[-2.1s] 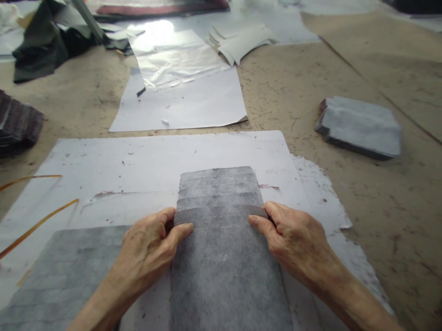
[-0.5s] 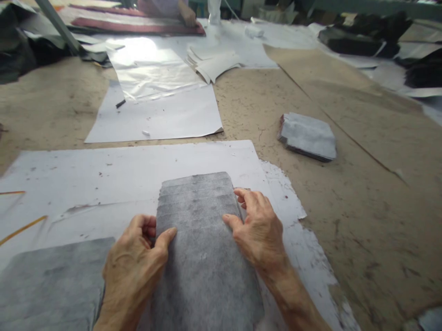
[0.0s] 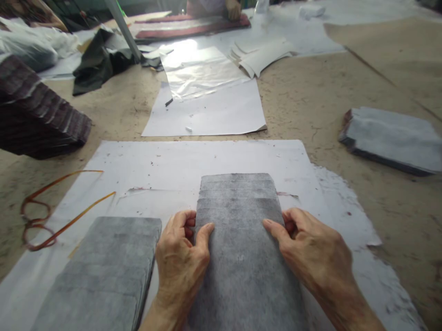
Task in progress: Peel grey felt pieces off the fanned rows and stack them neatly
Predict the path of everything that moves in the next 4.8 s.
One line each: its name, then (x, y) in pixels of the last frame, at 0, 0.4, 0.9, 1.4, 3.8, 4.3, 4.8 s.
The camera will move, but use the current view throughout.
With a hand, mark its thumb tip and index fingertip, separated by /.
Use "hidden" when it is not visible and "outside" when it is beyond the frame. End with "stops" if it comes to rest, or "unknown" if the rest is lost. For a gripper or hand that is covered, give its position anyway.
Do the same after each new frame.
right hand: (271, 220)/(285, 230) (274, 218)/(286, 233) (278, 220)/(294, 235) (275, 225)/(290, 221) unknown

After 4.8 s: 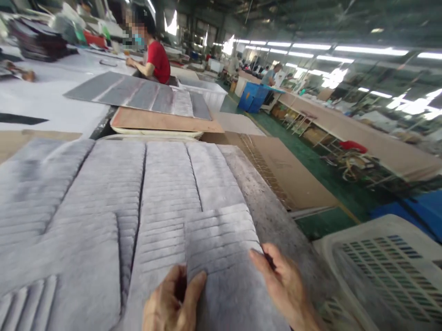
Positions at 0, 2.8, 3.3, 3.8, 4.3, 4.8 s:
fanned stack of grey felt pieces: (227, 271) (234, 232) (232, 228) (235, 228) (238, 239) (237, 235)
left hand: (205, 260)/(198, 275) (210, 231)/(206, 239) unknown
right hand: (252, 252)/(259, 266) (248, 215)/(253, 225) (249, 214)/(258, 225) (247, 213)/(256, 224) stops

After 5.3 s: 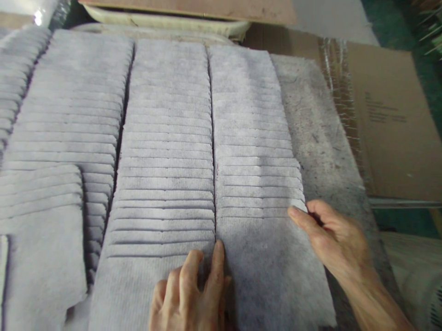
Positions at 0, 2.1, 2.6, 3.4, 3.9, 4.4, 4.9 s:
fanned stack of grey felt pieces: (268, 237) (262, 226) (259, 220) (259, 211) (259, 209) (261, 210) (263, 212)
right hand: (292, 208)/(306, 223) (294, 206)/(306, 224) (297, 206)/(310, 225) (299, 206)/(307, 227) (299, 203)/(311, 226) (299, 203)/(309, 226) (304, 201)/(309, 223)

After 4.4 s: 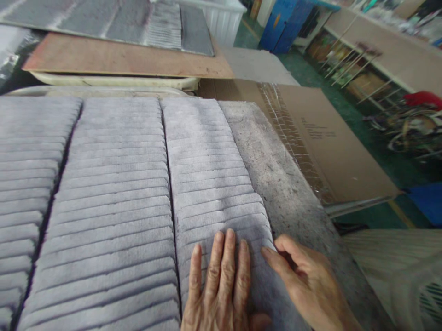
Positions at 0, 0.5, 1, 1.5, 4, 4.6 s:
fanned stack of grey felt pieces: (231, 262) (230, 270) (230, 269) (229, 269) (231, 254) (232, 251)
left hand: (275, 309)/(245, 245) (184, 221)/(188, 205) (182, 211)/(178, 220) (179, 210)/(177, 219) unknown
right hand: (266, 246)/(281, 271) (268, 244)/(280, 268) (268, 246)/(281, 270) (267, 244)/(278, 267) (257, 218)/(273, 233) (259, 213)/(254, 191)

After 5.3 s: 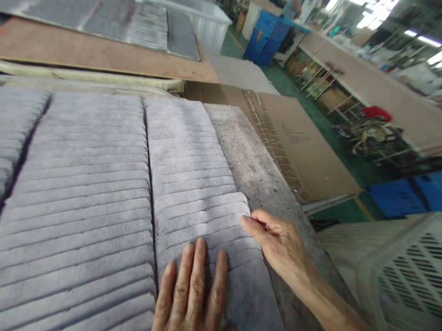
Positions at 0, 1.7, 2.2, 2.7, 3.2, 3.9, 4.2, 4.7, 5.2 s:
fanned stack of grey felt pieces: (211, 257) outside outside (214, 322) (214, 325) (218, 323) (220, 318) (214, 330) (216, 327)
left hand: (220, 306)/(223, 258) outside outside unknown
right hand: (243, 218)/(261, 238) outside/(175, 315) outside outside (240, 291)/(242, 259) (255, 271)/(265, 284) (253, 268)/(260, 278) (250, 289)/(252, 268) (259, 280)/(266, 284)

